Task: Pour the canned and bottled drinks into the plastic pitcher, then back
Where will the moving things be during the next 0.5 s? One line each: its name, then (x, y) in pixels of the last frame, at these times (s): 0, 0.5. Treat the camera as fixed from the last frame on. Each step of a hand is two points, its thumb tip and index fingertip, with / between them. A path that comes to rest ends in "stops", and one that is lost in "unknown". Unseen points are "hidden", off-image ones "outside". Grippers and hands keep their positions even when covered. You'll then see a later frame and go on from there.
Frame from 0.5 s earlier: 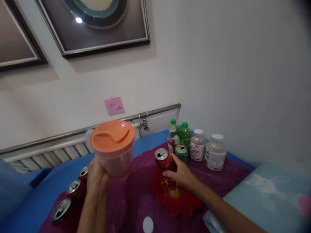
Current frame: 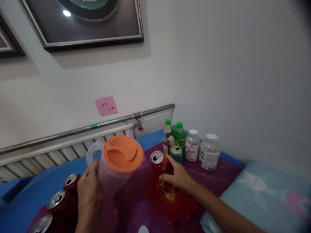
red drink can: (160, 164) (156, 170)
clear plastic pitcher with orange lid: (111, 161) (118, 168)
right hand: (161, 176)/(159, 154) (159, 183)/(155, 158)

